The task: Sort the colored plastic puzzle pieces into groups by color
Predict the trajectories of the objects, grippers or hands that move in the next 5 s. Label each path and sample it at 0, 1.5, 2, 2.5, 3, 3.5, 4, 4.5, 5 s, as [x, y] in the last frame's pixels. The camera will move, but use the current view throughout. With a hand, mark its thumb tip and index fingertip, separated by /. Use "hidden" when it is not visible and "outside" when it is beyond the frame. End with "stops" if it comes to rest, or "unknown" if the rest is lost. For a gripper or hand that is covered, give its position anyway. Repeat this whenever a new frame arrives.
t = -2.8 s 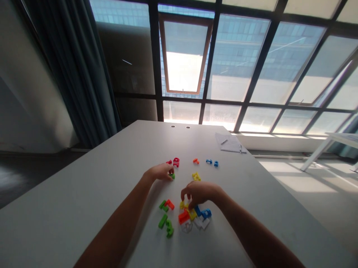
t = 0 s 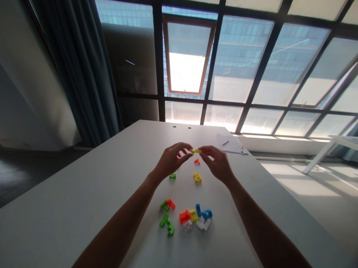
yellow notched puzzle piece: [195, 151] [199, 165] [199, 170] [197, 176] stops
blue narrow puzzle piece: [198, 210] [198, 210] [198, 210] [198, 210] [198, 211] [197, 162] [197, 152] [194, 153] [195, 150]
right hand: [200, 154]/[198, 151] [204, 168]/[200, 166] [207, 169]/[200, 170] [204, 168]/[196, 164] [195, 209]/[194, 205] [200, 158]/[199, 154] [202, 150]/[203, 149] [197, 157]/[196, 153] [203, 152]/[201, 149]

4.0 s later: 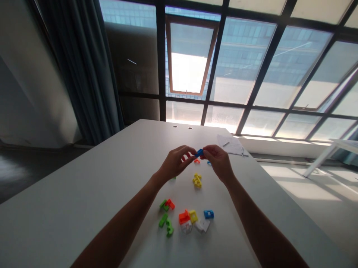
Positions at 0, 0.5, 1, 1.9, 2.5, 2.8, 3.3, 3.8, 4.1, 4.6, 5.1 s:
blue narrow puzzle piece: [199, 153] [196, 154] [197, 151] [219, 167] stops
yellow puzzle piece with square hole: [193, 217] [193, 217] [193, 217] [193, 217] [193, 217] [193, 217] [190, 215] [191, 171] [199, 153] stops
right hand: [203, 151]/[204, 150] [198, 158]/[197, 154] [204, 153]/[202, 150] [221, 170]/[221, 167] [202, 215]/[196, 200] [198, 210]/[194, 203] [194, 228]/[188, 213] [192, 177]/[192, 170] [199, 160]/[201, 149] [199, 159]/[196, 148] [198, 156]/[199, 148]

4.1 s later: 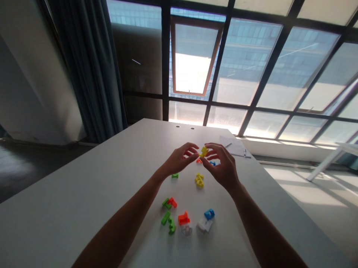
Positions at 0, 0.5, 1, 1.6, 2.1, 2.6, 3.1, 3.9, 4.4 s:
yellow puzzle piece with square hole: [204, 152] [201, 153] [202, 151] [208, 180] stops
orange plastic puzzle piece: [185, 219] [185, 219] [185, 219] [185, 219] [185, 219] [185, 219] [184, 221] [191, 185] [198, 175]
left hand: [199, 155]/[199, 151] [200, 154]/[201, 155] [202, 157]/[200, 154] [196, 153]/[196, 152] [196, 152]/[195, 150] [195, 153]/[196, 151] [196, 153]/[196, 153] [197, 155]/[197, 155] [199, 169]/[195, 168]
right hand: [202, 159]/[204, 148] [202, 158]/[200, 148] [201, 156]/[202, 148] [208, 186]/[207, 179] [211, 190]/[214, 187] [201, 227]/[198, 206] [188, 239]/[185, 212] [198, 188]/[193, 183] [203, 178]/[202, 173]

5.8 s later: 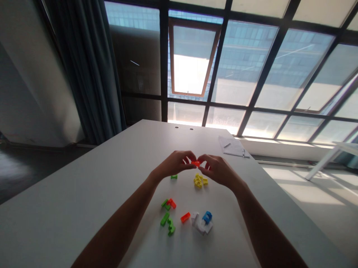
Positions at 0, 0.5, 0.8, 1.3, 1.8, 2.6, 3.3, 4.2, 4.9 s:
orange plastic puzzle piece: [195, 163] [196, 164] [196, 163] [197, 163] [197, 163] [198, 160] [203, 168] [200, 164] [200, 164]
orange plastic puzzle piece: [186, 217] [186, 217] [186, 217] [186, 217] [186, 217] [186, 217] [186, 217] [187, 218] [195, 167]
left hand: [198, 167]/[196, 163] [199, 168]/[196, 164] [199, 168]/[195, 162] [199, 167]/[195, 163] [199, 167]/[195, 163] [198, 164]/[195, 158] [192, 153]/[191, 151] [193, 173]/[193, 173] [192, 171]/[196, 168]
right hand: [200, 168]/[197, 163] [200, 167]/[198, 162] [201, 166]/[198, 160] [201, 166]/[198, 160] [201, 166]/[198, 160] [202, 164]/[199, 157] [204, 169]/[203, 167] [188, 229]/[184, 215] [200, 170]/[197, 170]

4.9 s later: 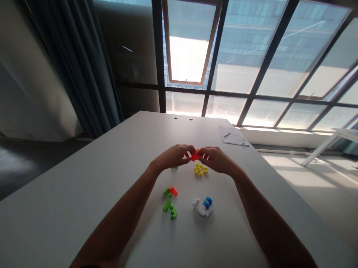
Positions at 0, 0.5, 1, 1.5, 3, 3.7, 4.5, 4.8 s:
orange plastic puzzle piece: [195, 156] [197, 152] [199, 149] [197, 153] [201, 156] stops
left hand: [192, 160]/[196, 157] [199, 156]/[197, 151] [199, 153]/[197, 149] [196, 157]/[194, 153] [194, 156]/[193, 156] [194, 159]/[194, 158] [195, 162]/[195, 160] [196, 164]/[196, 163]
right hand: [199, 159]/[197, 159] [202, 152]/[197, 153] [201, 152]/[200, 150] [200, 156]/[199, 154] [207, 158]/[202, 151] [196, 158]/[194, 160] [198, 161]/[197, 164] [202, 179]/[197, 175]

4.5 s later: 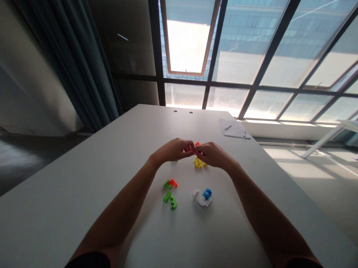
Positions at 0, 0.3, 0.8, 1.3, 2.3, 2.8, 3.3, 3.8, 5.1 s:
blue puzzle piece with square hole: [207, 194] [207, 194] [207, 194] [207, 194] [207, 194] [206, 190] [203, 174] [197, 176] [198, 176]
left hand: [194, 154]/[195, 153] [195, 157]/[195, 155] [194, 155]/[194, 152] [193, 155]/[195, 153] [172, 164]/[174, 164] [184, 174]/[186, 176] [198, 186]/[198, 175] [195, 180]/[195, 172] [193, 180]/[195, 170]
right hand: [197, 153]/[197, 157] [202, 171]/[197, 167] [209, 191]/[206, 189] [199, 185]/[196, 177] [210, 185]/[205, 187] [208, 187]/[204, 188] [207, 171]/[205, 171] [200, 183]/[198, 172] [202, 182]/[201, 174]

